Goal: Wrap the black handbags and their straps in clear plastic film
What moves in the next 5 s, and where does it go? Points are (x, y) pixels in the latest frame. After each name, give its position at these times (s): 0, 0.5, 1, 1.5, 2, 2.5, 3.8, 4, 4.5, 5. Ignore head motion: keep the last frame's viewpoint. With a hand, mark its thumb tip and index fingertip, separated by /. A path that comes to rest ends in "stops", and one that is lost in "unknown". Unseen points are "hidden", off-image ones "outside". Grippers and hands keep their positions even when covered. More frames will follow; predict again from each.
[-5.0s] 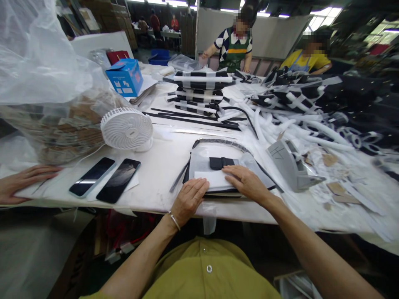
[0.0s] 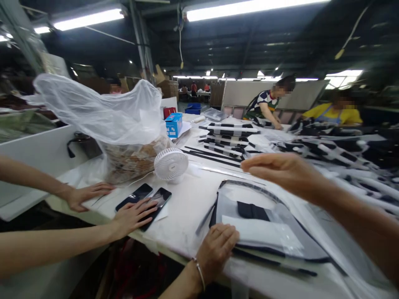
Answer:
right hand: (245, 175)/(242, 173) (249, 165)/(240, 162) (230, 188)/(228, 190) (235, 211)/(233, 212) (243, 234)/(237, 233) (244, 243)/(236, 239) (250, 248)/(242, 240) (254, 212)/(249, 207) (237, 198)/(241, 209) (236, 198)/(234, 202)

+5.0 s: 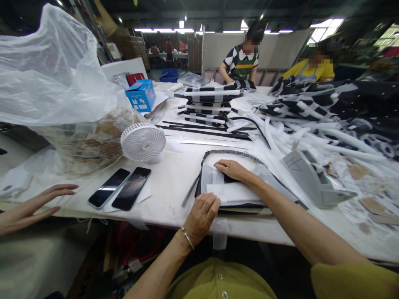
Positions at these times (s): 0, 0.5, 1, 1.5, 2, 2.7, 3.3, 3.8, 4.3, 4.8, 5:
translucent plastic film strip: (219, 235) (219, 235) (219, 235) (219, 235) (219, 235) (224, 239) (221, 211) (219, 202) (218, 195) stops
left hand: (215, 209)/(221, 202) (214, 210)/(222, 204) (215, 210)/(222, 202) (216, 210)/(223, 205) (216, 211)/(223, 206) (216, 211)/(223, 206) (215, 215)/(222, 205) (222, 212)/(221, 202) (215, 200)/(218, 203) (215, 198)/(217, 193) (224, 211)/(229, 203)
right hand: (216, 166)/(215, 170) (213, 176)/(211, 162) (220, 193)/(214, 190) (221, 193)/(215, 190) (239, 236)/(224, 231) (232, 241)/(224, 244) (228, 209)/(223, 213) (227, 203)/(223, 207) (221, 196)/(224, 200) stops

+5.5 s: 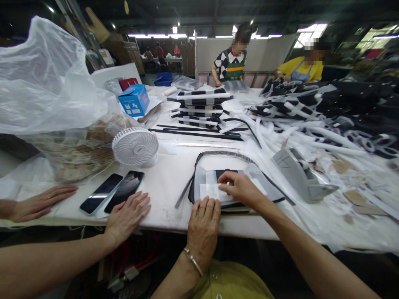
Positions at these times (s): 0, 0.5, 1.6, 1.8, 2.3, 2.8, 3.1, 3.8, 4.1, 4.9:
right hand: (223, 186)/(221, 185) (334, 178)/(333, 184) (294, 193)/(298, 201) (238, 200)/(241, 200) (218, 203)/(218, 198) (212, 188)/(212, 179) (217, 190)/(214, 162) (323, 164)/(319, 163) (324, 176)/(323, 181) (254, 191)/(259, 197)

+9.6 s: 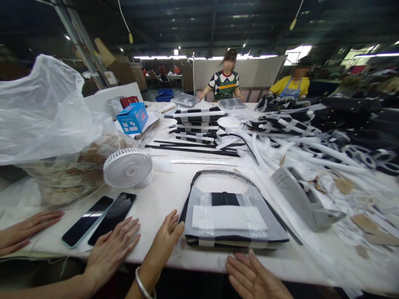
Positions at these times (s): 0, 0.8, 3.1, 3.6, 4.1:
black handbag wrapped in film: (229, 215) (240, 219) (220, 220) (227, 223) (227, 223)
brown hang tag with string: hidden hidden (389, 207) (294, 210) (244, 224)
left hand: (127, 225)/(137, 210) (209, 227)/(203, 215) (188, 205)/(185, 196) (221, 225)/(215, 199) (222, 247)/(220, 255)
right hand: (253, 247)/(235, 252) (255, 229)/(247, 236) (377, 190)/(384, 195) (289, 184)/(279, 186) (241, 203)/(237, 203)

